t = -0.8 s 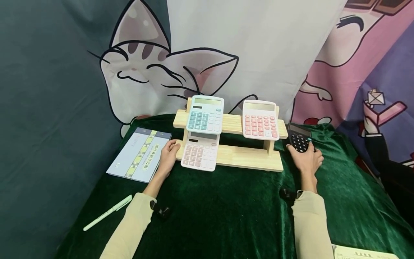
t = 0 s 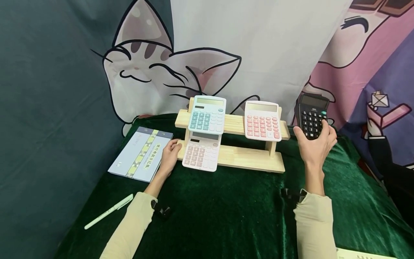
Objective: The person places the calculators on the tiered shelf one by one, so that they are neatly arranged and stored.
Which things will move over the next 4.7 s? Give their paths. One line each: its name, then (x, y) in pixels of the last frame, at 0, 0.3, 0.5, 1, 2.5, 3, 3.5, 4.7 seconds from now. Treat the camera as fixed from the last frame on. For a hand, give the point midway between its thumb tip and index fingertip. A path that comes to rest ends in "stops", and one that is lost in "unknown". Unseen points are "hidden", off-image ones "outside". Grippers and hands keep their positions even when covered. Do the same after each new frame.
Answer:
black calculator: (312, 116) (303, 112) (285, 111) (246, 143) (254, 159) (253, 158) (253, 157) hidden
right hand: (312, 123) (301, 119) (285, 120) (250, 156) (254, 166) (254, 170) (252, 165) unknown

